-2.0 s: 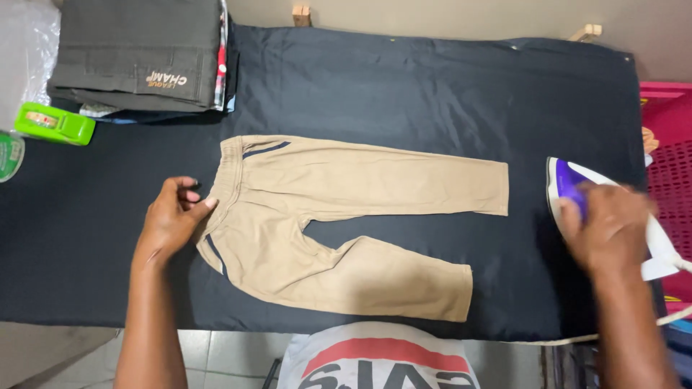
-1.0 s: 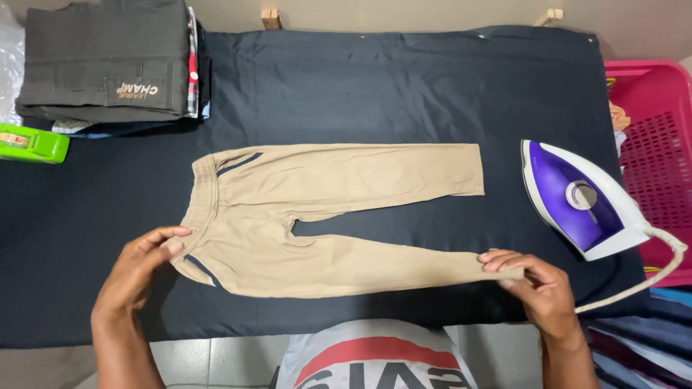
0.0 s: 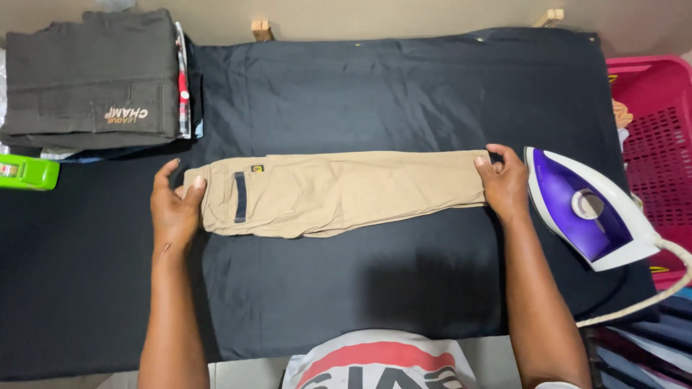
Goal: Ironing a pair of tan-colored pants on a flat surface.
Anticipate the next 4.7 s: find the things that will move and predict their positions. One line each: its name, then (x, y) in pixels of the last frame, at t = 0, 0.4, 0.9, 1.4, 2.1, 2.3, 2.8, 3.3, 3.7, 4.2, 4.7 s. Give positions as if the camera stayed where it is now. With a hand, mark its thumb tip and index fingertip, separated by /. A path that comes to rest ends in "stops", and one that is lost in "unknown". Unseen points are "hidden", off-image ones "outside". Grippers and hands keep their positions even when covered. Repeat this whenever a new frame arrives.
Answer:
left hand: (201, 182)/(178, 163) (204, 176)/(184, 159) (205, 172)/(189, 158) (204, 173)/(188, 158) (308, 233)/(301, 202) (302, 235)/(310, 211) (299, 237)/(312, 213) (300, 240)/(310, 219) (299, 247)/(308, 222) (335, 203)/(327, 173) (335, 211)/(310, 169)
right hand: (478, 160)/(486, 152) (483, 162)/(496, 150) (311, 257)/(315, 220) (283, 243)/(286, 242) (410, 216)/(408, 218) (472, 198)/(462, 200) (475, 198)/(479, 194) (488, 214)/(483, 210) (515, 213)/(505, 211) (353, 204)/(362, 175) (450, 187)/(475, 159)

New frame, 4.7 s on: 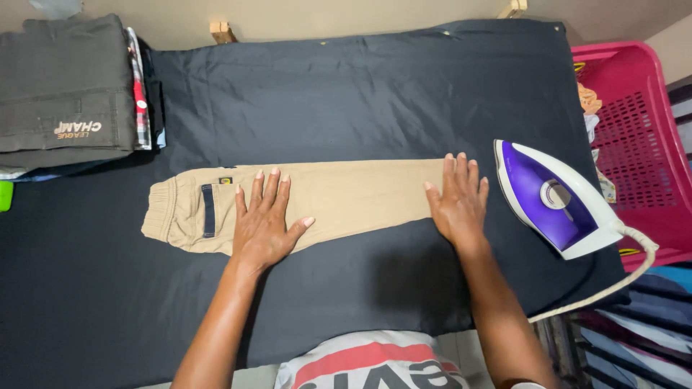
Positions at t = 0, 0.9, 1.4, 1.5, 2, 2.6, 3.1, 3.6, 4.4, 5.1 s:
purple and white iron: (556, 199) (554, 196) (427, 182) (397, 191) (417, 198) (367, 199) (317, 204) (407, 194) (220, 198) (241, 211)
left hand: (313, 220)/(285, 180) (315, 217)/(287, 177) (300, 212)/(282, 178) (297, 211)/(278, 179) (265, 221)/(235, 185) (204, 222)/(192, 195) (186, 224)/(183, 195) (177, 220)/(141, 191) (155, 215)/(153, 225) (151, 213)/(148, 222)
right hand: (428, 187)/(451, 158) (544, 179)/(576, 178) (412, 177)/(449, 166) (378, 190)/(409, 176) (397, 187)/(432, 180) (348, 198)/(379, 182) (295, 203)/(327, 183) (387, 184)/(425, 175) (199, 197)/(237, 177) (224, 221)/(257, 189)

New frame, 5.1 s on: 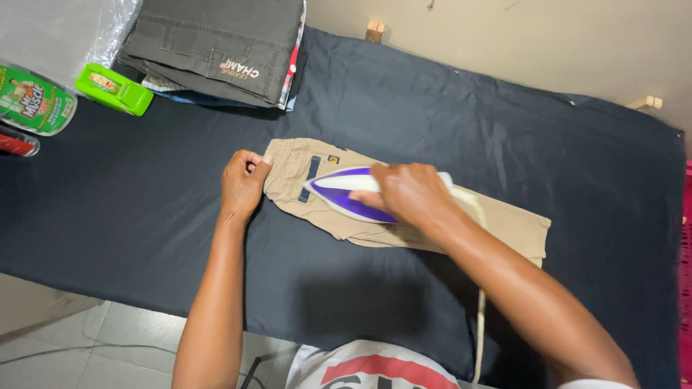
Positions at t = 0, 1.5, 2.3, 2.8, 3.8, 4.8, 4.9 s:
tan pants: (391, 216) (387, 211) (386, 213) (385, 207) (408, 215) stops
purple and white iron: (373, 194) (407, 218) (352, 199) (426, 221) (434, 201) (548, 244) (554, 242)
left hand: (270, 159)/(261, 166) (260, 157)/(252, 164) (252, 167)/(250, 173) (246, 161)/(245, 166) (330, 166)/(325, 137) stops
right hand: (353, 197)/(386, 180) (389, 217)/(420, 203) (329, 192)/(362, 180) (400, 210)/(430, 198) (393, 192)/(426, 188) (516, 232)/(545, 233) (518, 225)/(548, 228)

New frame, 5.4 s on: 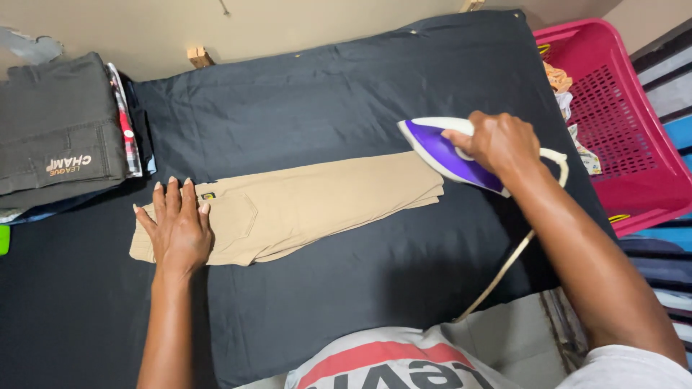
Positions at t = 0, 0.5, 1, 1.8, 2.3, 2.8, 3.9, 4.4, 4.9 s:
tan pants: (292, 207) (292, 207) (294, 214) (273, 222) (285, 223) (283, 225) (284, 224) (285, 225) (278, 226)
purple and white iron: (463, 155) (494, 147) (500, 147) stops
left hand: (204, 203)/(188, 181) (189, 213)/(179, 186) (183, 237)/(179, 212) (166, 283)/(166, 276) (155, 282)/(133, 269) (163, 280)/(126, 286) (296, 212)/(298, 193) (354, 193)/(359, 159) (352, 191)/(355, 157)
right hand: (444, 136)/(477, 131) (468, 132)/(493, 115) (410, 172)/(406, 157) (424, 189)/(417, 185) (440, 180)/(439, 178) (413, 195)/(428, 189) (413, 189)/(425, 184) (405, 196)/(417, 180) (404, 192)/(398, 170)

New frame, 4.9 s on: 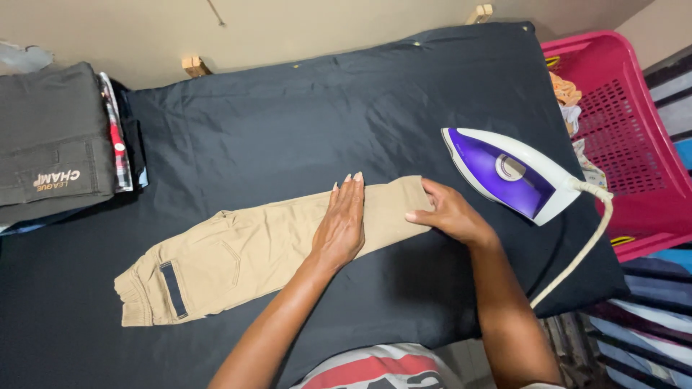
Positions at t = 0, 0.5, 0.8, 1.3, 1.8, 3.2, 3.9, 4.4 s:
purple and white iron: (508, 173) (508, 173) (508, 173) (508, 173) (508, 173) (508, 173) (501, 172) (381, 185)
left hand: (353, 210)/(357, 175) (375, 218)/(365, 185) (377, 215)/(377, 188) (391, 194)/(415, 173) (412, 191)/(425, 190) (301, 239)/(276, 203) (236, 261)/(202, 232) (193, 268)/(166, 249)
right hand: (406, 214)/(401, 189) (421, 210)/(417, 195) (414, 204)/(415, 189) (421, 221)/(423, 205) (423, 224)/(434, 217) (387, 218)/(406, 179) (500, 161)/(535, 152) (375, 179)/(397, 156)

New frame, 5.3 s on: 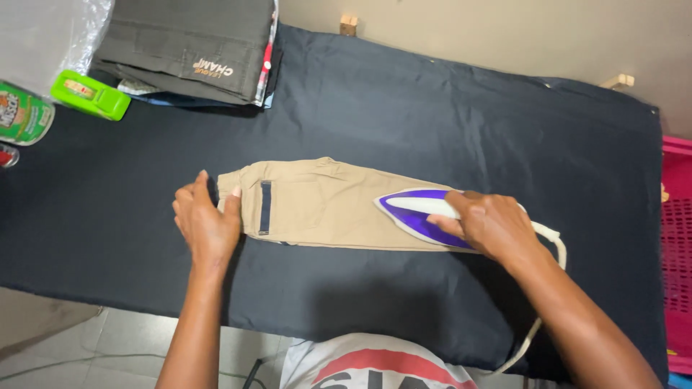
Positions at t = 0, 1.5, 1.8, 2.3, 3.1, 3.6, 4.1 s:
tan pants: (357, 207) (354, 204) (357, 205) (359, 208) (362, 214) (354, 222) (357, 221)
purple and white iron: (446, 218) (335, 203) (368, 213) (349, 204) (499, 238) (445, 244) (511, 241)
left hand: (236, 193)/(202, 174) (214, 200)/(199, 186) (223, 198)/(201, 186) (222, 199)/(205, 187) (218, 207)/(217, 188) (351, 181)/(345, 176) (351, 173)/(343, 172)
right hand: (434, 215)/(449, 200) (309, 199)/(338, 185) (348, 208)/(374, 194) (326, 198)/(354, 187) (489, 234)/(509, 223) (425, 255)/(449, 240) (496, 239)/(519, 238)

